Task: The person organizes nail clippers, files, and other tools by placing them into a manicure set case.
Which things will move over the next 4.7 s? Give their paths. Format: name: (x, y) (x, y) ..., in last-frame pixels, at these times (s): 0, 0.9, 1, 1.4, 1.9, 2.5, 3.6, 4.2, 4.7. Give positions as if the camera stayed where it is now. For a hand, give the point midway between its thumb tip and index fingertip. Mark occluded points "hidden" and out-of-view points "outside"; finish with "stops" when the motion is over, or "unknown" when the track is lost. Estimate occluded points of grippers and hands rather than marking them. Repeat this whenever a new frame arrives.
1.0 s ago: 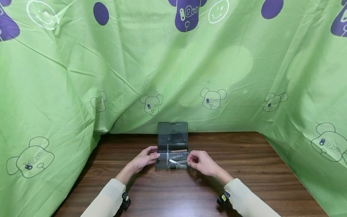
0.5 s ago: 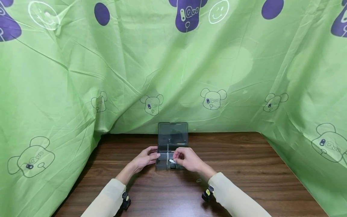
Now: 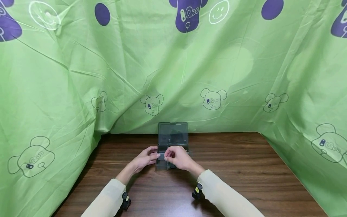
right hand: (164, 160) (172, 162) (175, 163) (185, 168) (197, 179) (199, 184) (173, 169) (163, 160) (162, 159)

